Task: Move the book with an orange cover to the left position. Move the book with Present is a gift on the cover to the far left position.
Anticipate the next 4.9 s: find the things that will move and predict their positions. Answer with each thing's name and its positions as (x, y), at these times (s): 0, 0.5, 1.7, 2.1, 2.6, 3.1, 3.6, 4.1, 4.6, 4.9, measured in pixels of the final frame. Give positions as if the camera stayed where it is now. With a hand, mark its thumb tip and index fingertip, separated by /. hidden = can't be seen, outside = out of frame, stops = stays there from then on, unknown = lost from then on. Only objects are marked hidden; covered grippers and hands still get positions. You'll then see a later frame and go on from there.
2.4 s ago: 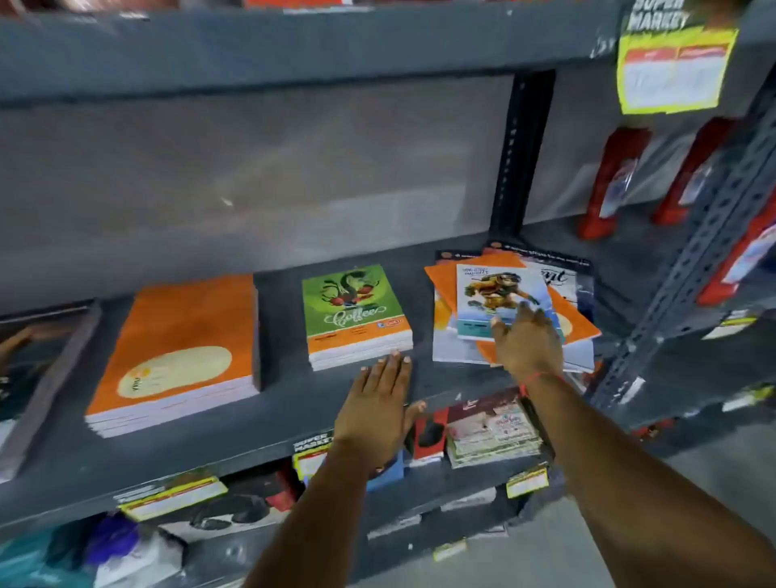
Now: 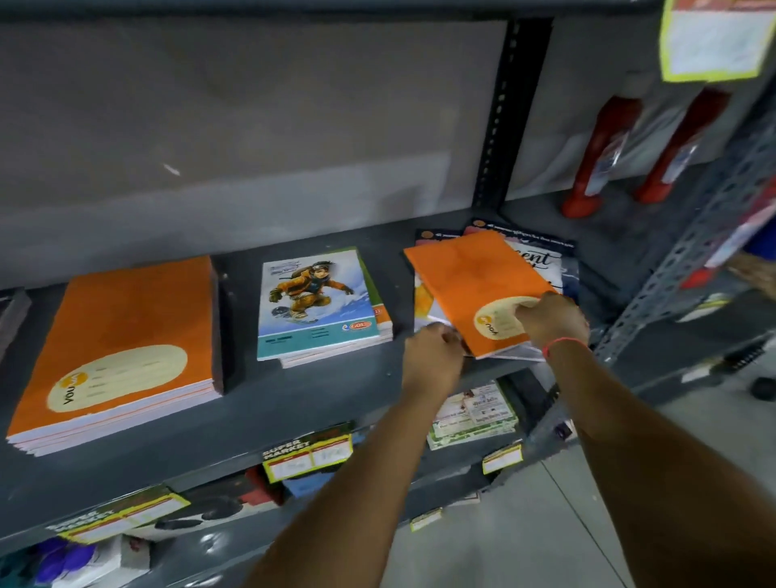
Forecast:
orange notebook with oval label: (483, 291) (499, 293) (122, 335) (124, 353) stops
"Present is a gift" book: (537, 264) (537, 264) (537, 264) (537, 264) (503, 285) (482, 290) (442, 259) (145, 290) outside outside
left hand: (448, 335)/(456, 347) (459, 323)/(460, 321) (33, 390)/(34, 388) (16, 345)/(12, 340) (462, 305)/(450, 308) (460, 310)/(428, 287) (399, 289)/(393, 291) outside outside outside
right hand: (528, 309)/(540, 310) (556, 320)/(561, 318) (182, 360)/(197, 356) (222, 303)/(232, 308) (534, 303)/(551, 309) (555, 317)/(558, 319) (524, 270)/(537, 259) (146, 320)/(152, 305) outside outside

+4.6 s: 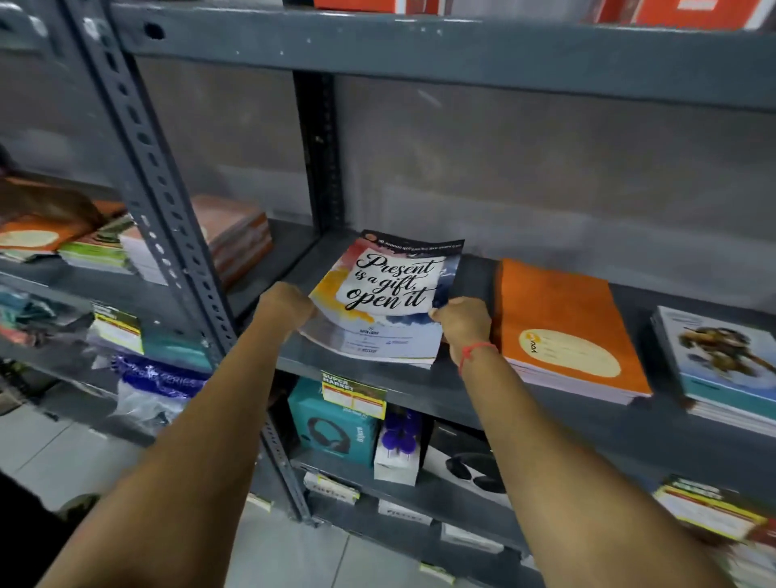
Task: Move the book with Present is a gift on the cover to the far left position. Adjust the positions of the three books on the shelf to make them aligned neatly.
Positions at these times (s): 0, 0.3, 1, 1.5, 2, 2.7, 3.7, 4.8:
"Present is a gift" book: outside outside outside outside outside outside (384, 290) (386, 290)
left hand: (306, 312)/(298, 311) (313, 303)/(300, 305) (416, 257)/(411, 259) outside outside outside (296, 308)/(295, 307) (312, 329)/(302, 304)
right hand: (425, 312)/(432, 314) (428, 308)/(431, 310) (565, 281)/(561, 269) outside outside outside (419, 339)/(429, 335) (406, 360)/(439, 322)

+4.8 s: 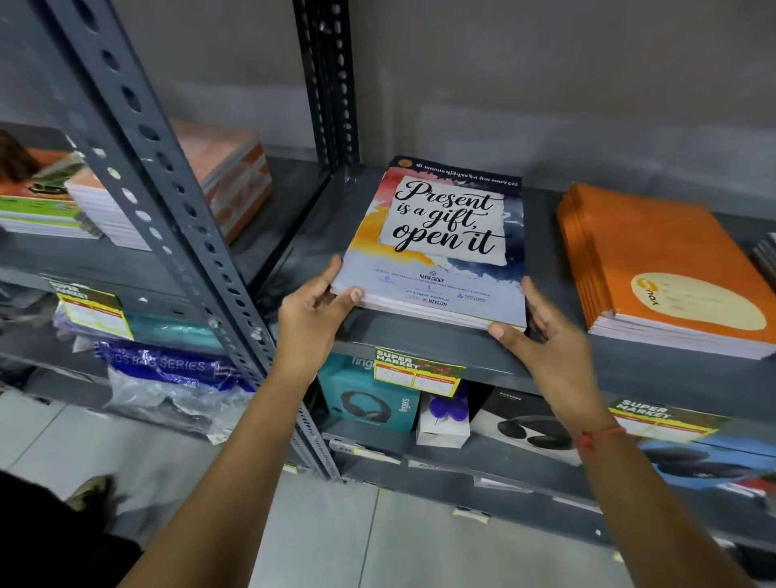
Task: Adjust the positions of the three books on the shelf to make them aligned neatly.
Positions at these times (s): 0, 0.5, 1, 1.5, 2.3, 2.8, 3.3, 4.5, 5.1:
orange notebook with oval label: (664, 262) (664, 262) (664, 262) (664, 262) (664, 262) (664, 262) (664, 262) (686, 257) (690, 255)
left hand: (355, 295)/(334, 262) (353, 300)/(337, 265) (355, 288)/(337, 256) (355, 283)/(340, 254) (354, 289)/(340, 258) (354, 285)/(340, 257) (368, 281)/(320, 252) (617, 313)/(582, 276) (613, 313)/(589, 279)
right hand: (487, 327)/(521, 274) (492, 328)/(521, 277) (497, 319)/(526, 275) (497, 309)/(521, 271) (496, 317)/(521, 279) (497, 314)/(519, 279) (540, 319)/(564, 286) (763, 339)/outside (762, 336)/(768, 302)

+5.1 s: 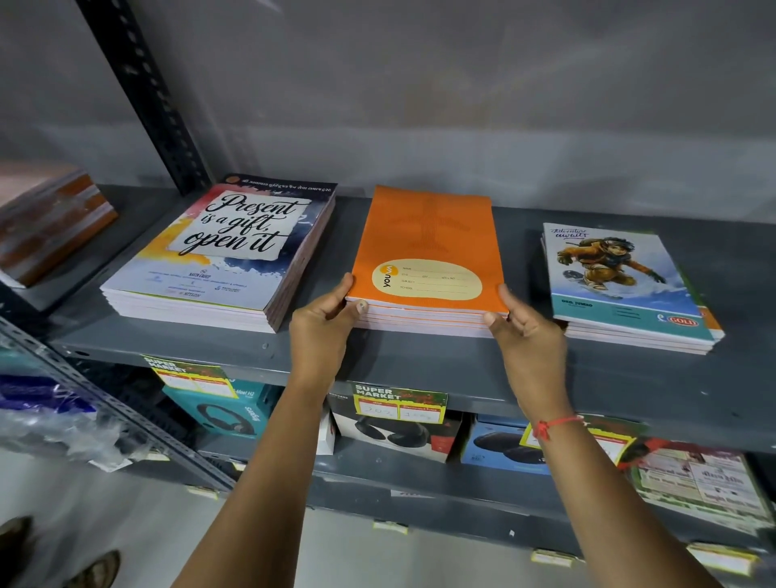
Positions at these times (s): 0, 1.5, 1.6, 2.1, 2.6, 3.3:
small book with cartoon snowboarder cover: (618, 279) (607, 278) (606, 279) (601, 276) (600, 271) (600, 268)
orange notebook with oval label: (429, 247) (445, 249) stops
left hand: (359, 306)/(346, 276) (606, 331)/(567, 288) (606, 332)/(568, 290) (588, 325)/(559, 292) (577, 318)/(557, 294) (571, 315)/(554, 295)
right hand: (485, 316)/(500, 285) (683, 347)/(702, 301) (684, 346)/(703, 301) (692, 340)/(698, 301) (693, 333)/(694, 299) (701, 335)/(695, 307)

